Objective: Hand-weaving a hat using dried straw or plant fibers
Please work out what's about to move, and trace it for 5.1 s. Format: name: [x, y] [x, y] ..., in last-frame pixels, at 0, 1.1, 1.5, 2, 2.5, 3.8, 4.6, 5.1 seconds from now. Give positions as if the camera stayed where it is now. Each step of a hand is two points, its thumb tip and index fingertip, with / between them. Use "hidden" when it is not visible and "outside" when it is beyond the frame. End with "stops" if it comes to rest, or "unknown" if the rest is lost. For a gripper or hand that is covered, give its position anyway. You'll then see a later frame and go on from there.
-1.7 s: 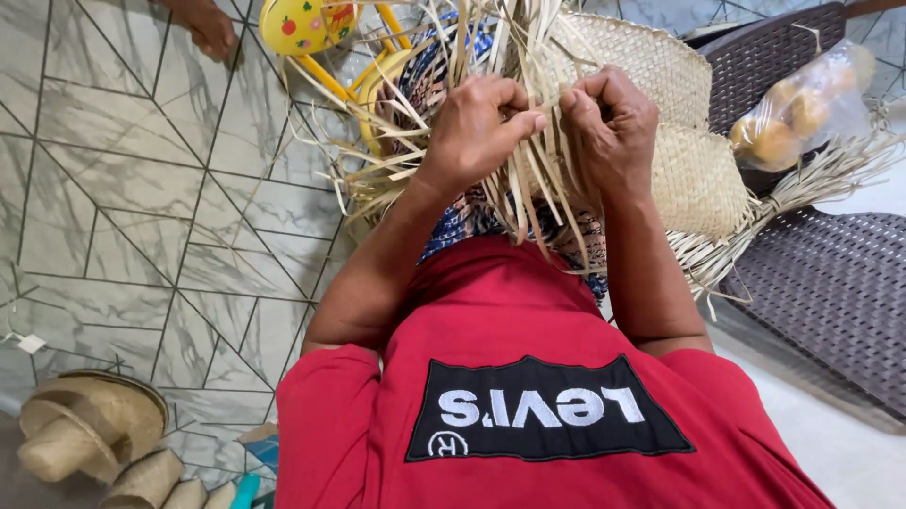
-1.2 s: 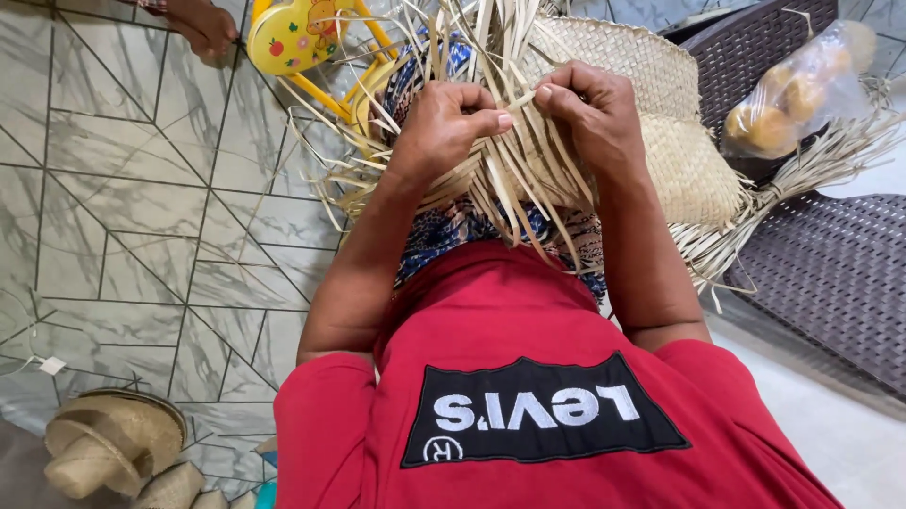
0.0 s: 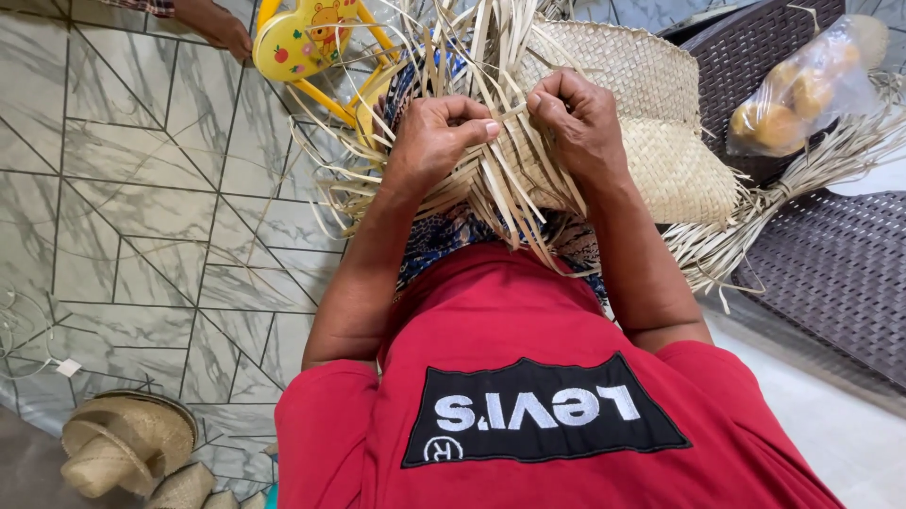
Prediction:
partly woven straw hat with loose strands: [549, 158] [555, 165] [556, 169] [556, 151] [554, 157] [566, 168] [570, 147] [570, 156]
left hand: [495, 129]/[492, 126] [486, 123]/[485, 126] [483, 119]/[477, 127] [484, 105]/[481, 117] [489, 117]/[487, 122] [500, 129]/[495, 125] [496, 120]/[496, 117] [493, 119]/[493, 123]
right hand: [530, 98]/[535, 113] [532, 83]/[524, 86] [475, 97]/[491, 97] [490, 147]/[489, 141] [510, 138]/[534, 143] [500, 73]/[519, 92] [597, 214]/[587, 202] [507, 104]/[521, 97]

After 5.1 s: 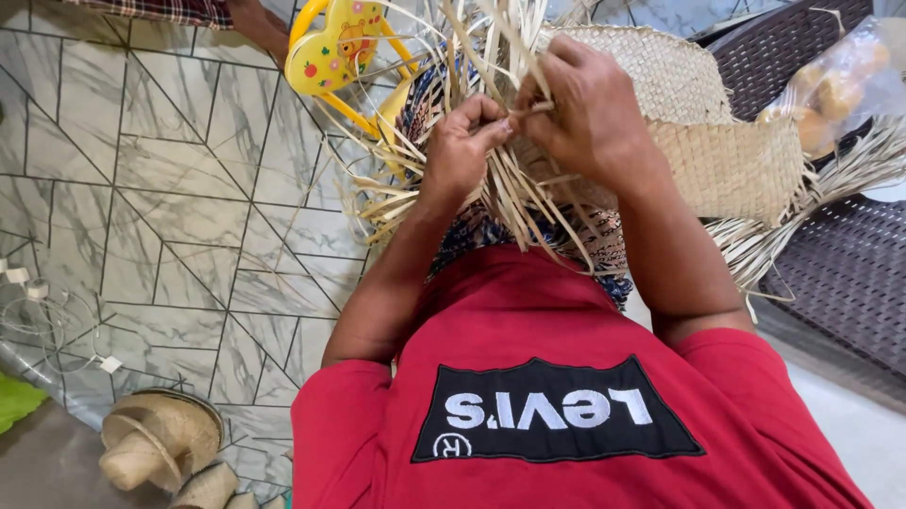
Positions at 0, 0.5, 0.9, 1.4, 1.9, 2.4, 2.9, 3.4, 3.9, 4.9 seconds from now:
left hand: [507, 127]/[507, 131] [510, 110]/[508, 118] [517, 119]/[520, 124] [520, 119]/[524, 127] [529, 135]/[527, 128] [528, 131]/[524, 126] [531, 120]/[531, 108] [527, 118]/[531, 114] [525, 112]/[525, 107] [528, 105]/[527, 112]
right hand: [520, 112]/[534, 105] [617, 137]/[601, 119] [524, 147]/[555, 144] [530, 156]/[546, 158] [519, 91]/[533, 107] [526, 95]/[532, 102] [516, 148]/[526, 141] [555, 136]/[571, 134] [537, 149]/[548, 139] [543, 140]/[554, 146]

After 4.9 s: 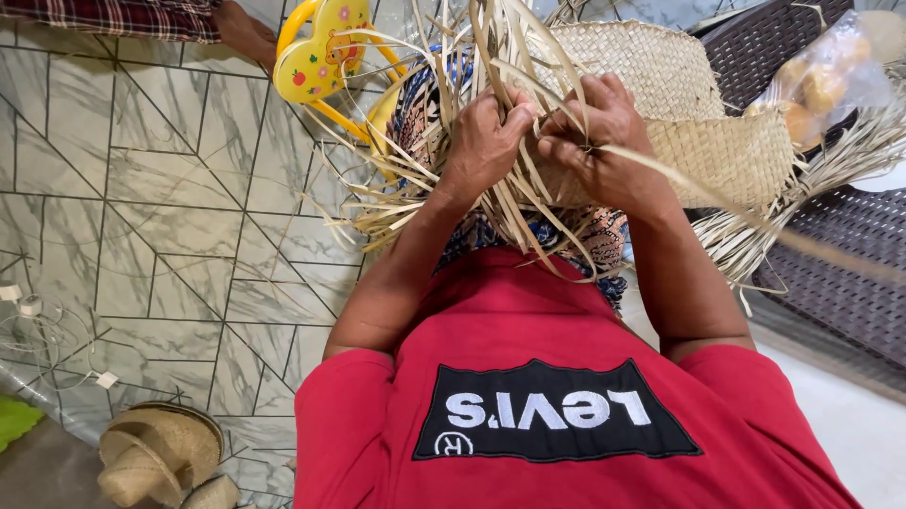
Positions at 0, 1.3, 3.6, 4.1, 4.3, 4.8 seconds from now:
partly woven straw hat with loose strands: [580, 161] [592, 173] [615, 173] [613, 173] [613, 174] [587, 173]
left hand: [524, 107]/[523, 114] [543, 149]/[535, 137] [508, 120]/[509, 131] [505, 98]/[511, 98] [398, 13]/[423, 20] [467, 185]/[470, 167]
right hand: [539, 140]/[550, 146] [520, 87]/[517, 84] [806, 240]/[837, 216] [535, 153]/[534, 118] [531, 152]/[540, 138] [537, 151]/[530, 130]

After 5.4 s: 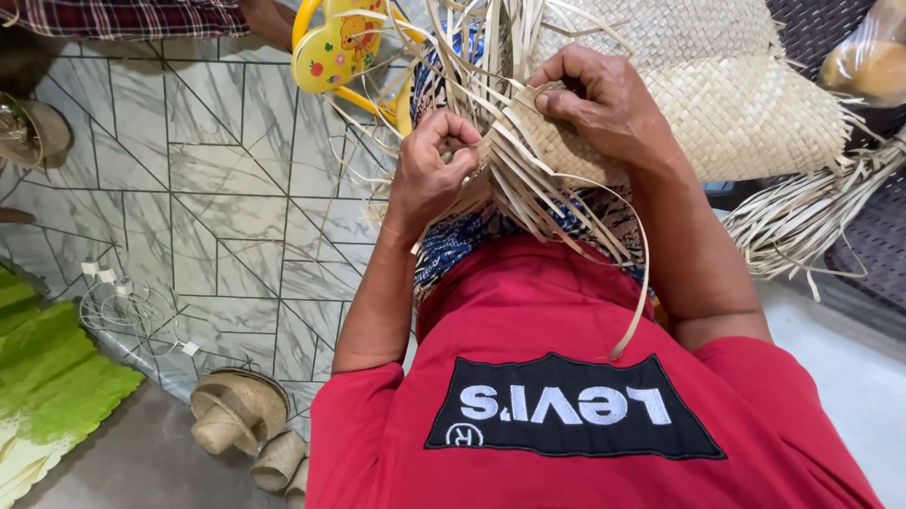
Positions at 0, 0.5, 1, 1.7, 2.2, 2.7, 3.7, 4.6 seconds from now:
partly woven straw hat with loose strands: [597, 136] [602, 139] [606, 138] [602, 143] [598, 141] [590, 142] [620, 139] [620, 142]
left hand: [474, 151]/[474, 151] [468, 154]/[469, 139] [469, 158]/[466, 142] [464, 163]/[467, 130] [468, 150]/[454, 140] [477, 168]/[474, 162] [483, 175]/[471, 179] [491, 177]/[475, 170]
right hand: [539, 100]/[534, 91] [525, 110]/[531, 97] [527, 109]/[530, 108] [539, 120]/[531, 90] [546, 109]/[536, 83] [548, 108]/[536, 85] [535, 119]/[547, 73] [541, 123]/[545, 70]

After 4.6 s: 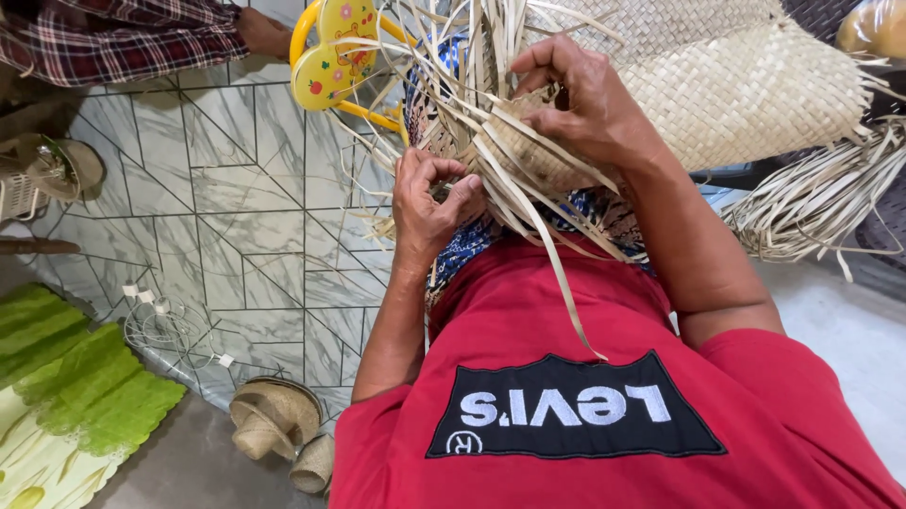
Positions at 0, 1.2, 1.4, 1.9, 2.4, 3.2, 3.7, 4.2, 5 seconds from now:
partly woven straw hat with loose strands: [602, 133] [591, 136] [587, 136] [602, 131] [605, 127] [611, 128] [614, 128] [588, 119] [579, 122]
left hand: [478, 180]/[462, 175] [454, 187]/[461, 184] [447, 182]/[459, 165] [473, 180]/[470, 185] [476, 185]/[473, 190] [469, 184]/[471, 182] [458, 171]/[457, 174] [470, 119]/[470, 125] [481, 68]/[482, 74]
right hand: [519, 123]/[517, 70] [534, 100]/[525, 71] [532, 102]/[527, 70] [525, 113]/[530, 75] [524, 113]/[533, 69] [547, 123]/[530, 65] [560, 110]/[545, 42] [549, 104]/[539, 52] [508, 85]/[513, 84]

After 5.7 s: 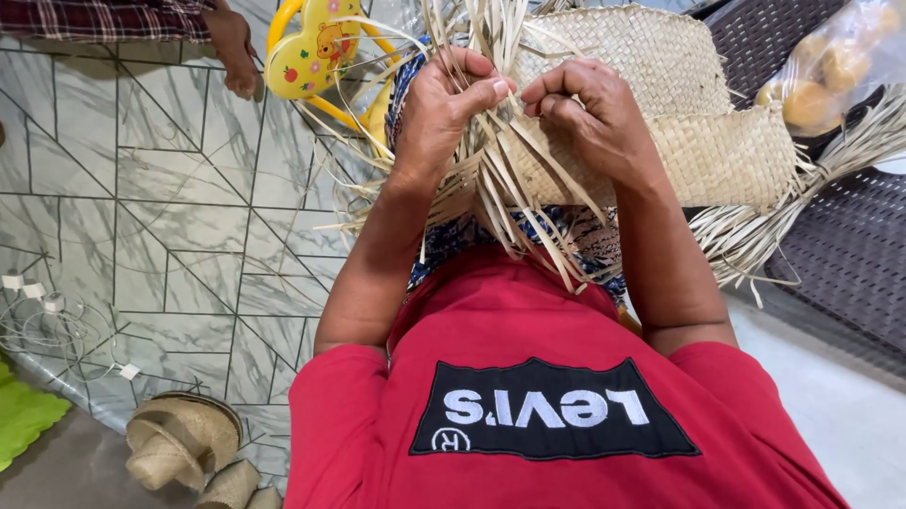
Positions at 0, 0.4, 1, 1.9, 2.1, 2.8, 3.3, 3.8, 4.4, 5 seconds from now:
partly woven straw hat with loose strands: [573, 161] [576, 164] [585, 156] [593, 155] [592, 155] [579, 162] [578, 164] [577, 166] [579, 168] [597, 154]
left hand: [501, 89]/[489, 72] [500, 90]/[491, 69] [492, 88]/[480, 68] [489, 88]/[477, 66] [491, 87]/[477, 63] [503, 122]/[506, 116] [509, 121]/[490, 119] [501, 121]/[491, 107] [491, 110]/[481, 127] [486, 120]/[481, 121]
right hand: [548, 103]/[528, 103] [558, 80]/[532, 96] [588, 64]/[567, 51] [535, 117]/[536, 105] [516, 115]/[520, 119] [526, 114]/[522, 119] [524, 107]/[534, 126] [533, 103]/[517, 111] [532, 110]/[519, 111] [517, 109]/[518, 109]

